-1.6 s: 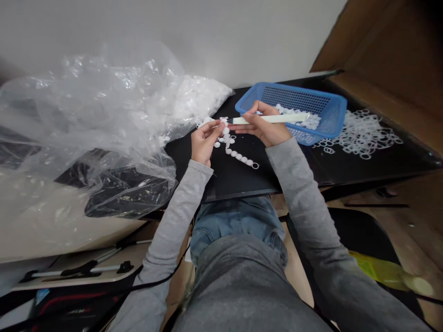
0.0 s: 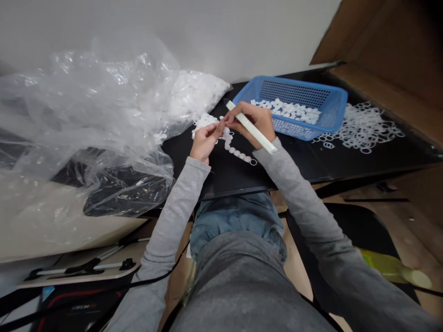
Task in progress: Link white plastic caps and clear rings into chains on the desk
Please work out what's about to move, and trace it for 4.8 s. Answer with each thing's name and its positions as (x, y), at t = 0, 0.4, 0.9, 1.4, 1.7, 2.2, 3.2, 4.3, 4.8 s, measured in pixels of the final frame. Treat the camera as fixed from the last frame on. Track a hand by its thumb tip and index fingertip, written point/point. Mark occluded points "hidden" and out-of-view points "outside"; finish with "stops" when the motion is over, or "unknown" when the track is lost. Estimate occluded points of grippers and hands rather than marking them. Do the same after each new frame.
pale green utility knife: (251, 128) (296, 105) (262, 110) (269, 113) (269, 113) (271, 114) (261, 132) (296, 114) (267, 125)
left hand: (229, 120)/(228, 127) (238, 131)/(233, 129) (224, 118)/(219, 116) (223, 118)/(218, 117) (224, 120)/(219, 118) (228, 121)/(221, 119) (224, 120)/(216, 117) (236, 128)/(228, 120) (224, 121)/(227, 118)
right hand: (223, 123)/(229, 125) (278, 83)/(284, 86) (237, 107)/(238, 109) (229, 118)/(244, 120) (229, 118)/(245, 120) (229, 119)/(244, 119) (228, 117)/(229, 119) (281, 83)/(289, 83) (238, 105)/(237, 106)

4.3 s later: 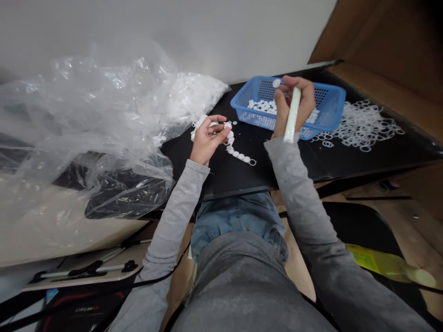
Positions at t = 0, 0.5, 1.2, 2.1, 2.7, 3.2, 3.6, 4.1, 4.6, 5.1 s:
pale green utility knife: (293, 114) (264, 126) (257, 133) (275, 122) (282, 109) (273, 110) (273, 114) (268, 118) (264, 124) (255, 136)
left hand: (233, 129)/(226, 121) (222, 123)/(225, 119) (229, 127)/(226, 123) (235, 125)/(235, 132) (229, 121)/(235, 127) (230, 123)/(221, 127) (226, 120)/(223, 126) (224, 120)/(219, 123) (224, 119)/(225, 124) (221, 119)/(224, 127)
right hand: (277, 83)/(285, 84) (234, 106)/(234, 108) (226, 122)/(238, 119) (237, 106)/(251, 109) (255, 83)/(247, 96) (240, 102)/(245, 111) (229, 112)/(246, 118) (225, 115)/(242, 119) (224, 116)/(239, 120) (220, 129)/(230, 123)

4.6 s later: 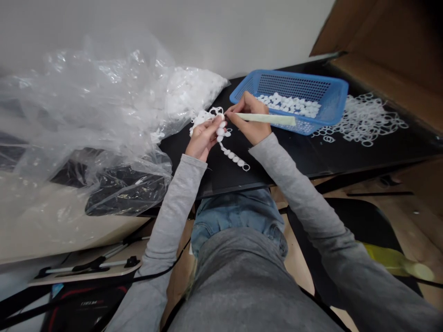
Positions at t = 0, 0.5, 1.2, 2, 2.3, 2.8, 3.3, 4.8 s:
pale green utility knife: (263, 118) (254, 131) (281, 109) (269, 111) (265, 115) (272, 115) (263, 127) (263, 121)
left hand: (223, 114)/(224, 119) (220, 114)/(223, 122) (231, 126)/(231, 118) (222, 118)/(220, 115) (225, 117)/(219, 112) (219, 115)/(209, 112) (230, 123)/(220, 114) (225, 125)/(212, 113)
right hand: (223, 111)/(238, 115) (218, 123)/(229, 118) (260, 88)/(270, 88) (224, 111)/(235, 114) (226, 114)/(234, 117) (234, 99)/(233, 101) (226, 112)/(240, 114) (225, 118)/(235, 119)

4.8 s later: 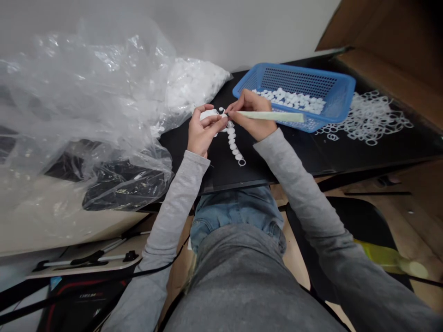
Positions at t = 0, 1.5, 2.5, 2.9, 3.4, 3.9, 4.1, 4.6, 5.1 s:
pale green utility knife: (267, 116) (292, 103) (271, 111) (259, 124) (265, 120) (278, 107) stops
chain of white caps and rings: (231, 135) (232, 134) (224, 132) (224, 131) (227, 129) (231, 125) (230, 126) (231, 127) (227, 125)
left hand: (228, 119)/(214, 107) (229, 117)/(222, 112) (223, 114)/(213, 112) (228, 118)/(217, 111) (225, 111)/(218, 111) (224, 111)/(225, 114) (231, 116)/(230, 117) (234, 118)/(229, 121) (226, 113)/(221, 116)
right hand: (228, 112)/(239, 114) (275, 64)/(275, 66) (227, 107)/(241, 112) (229, 113)/(236, 117) (229, 108)/(239, 113) (236, 95)/(247, 103) stops

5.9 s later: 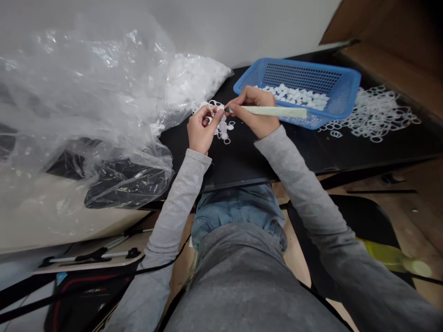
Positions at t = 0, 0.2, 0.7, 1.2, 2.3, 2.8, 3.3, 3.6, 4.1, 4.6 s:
pale green utility knife: (268, 111) (263, 118) (269, 112) (274, 109) (256, 114) (270, 101) (293, 46) (289, 58) (284, 68) (290, 65)
chain of white caps and rings: (222, 124) (223, 124) (223, 124) (239, 108) (220, 130) (226, 113) (236, 89) (236, 110) (237, 119) (226, 117)
left hand: (226, 108)/(220, 114) (230, 109)/(221, 111) (226, 103)/(224, 113) (222, 108)/(224, 111) (279, 52)/(283, 57) (236, 45)/(246, 43) (232, 94)/(242, 94) (242, 88)/(240, 87) (248, 127)/(237, 125) (241, 99)/(232, 103)
right hand: (227, 104)/(237, 111) (228, 106)/(236, 110) (225, 105)/(239, 109) (242, 95)/(253, 99) (231, 113)/(237, 116) (239, 94)/(244, 102) (247, 43)/(255, 56) (240, 49)/(248, 63) (240, 57)/(247, 69) (242, 56)/(251, 69)

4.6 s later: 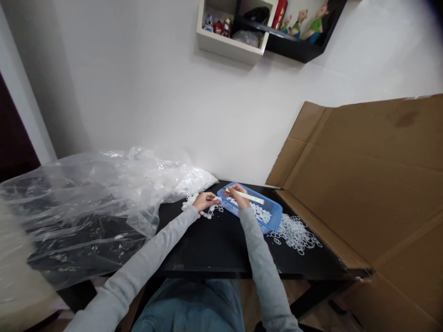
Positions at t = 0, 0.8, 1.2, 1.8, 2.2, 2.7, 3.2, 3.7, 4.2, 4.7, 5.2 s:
pale green utility knife: (247, 196) (246, 197) (245, 197) (245, 197) (244, 197) (245, 197) (237, 200) (247, 200) (238, 205) (250, 201) (246, 197)
chain of white caps and rings: (212, 209) (217, 199) (217, 202) (216, 203) (216, 203) (216, 203) (217, 204) (214, 206) (217, 206) (217, 210) (214, 203)
left hand: (223, 203)/(218, 202) (221, 194)/(217, 192) (223, 195)/(219, 194) (221, 192)/(218, 191) (221, 192)/(218, 192) (221, 192)/(218, 192) (224, 194)/(221, 194) (222, 193)/(220, 194) (224, 193)/(222, 195) (225, 204)/(223, 200) (221, 195)/(218, 192)
right hand: (226, 186)/(230, 191) (224, 187)/(229, 192) (223, 188)/(229, 192) (224, 190)/(228, 194) (224, 191)/(228, 193) (224, 191)/(228, 194) (223, 190)/(224, 193) (228, 186)/(228, 188) (220, 193)/(222, 195) (238, 186)/(240, 188) (225, 191)/(227, 192)

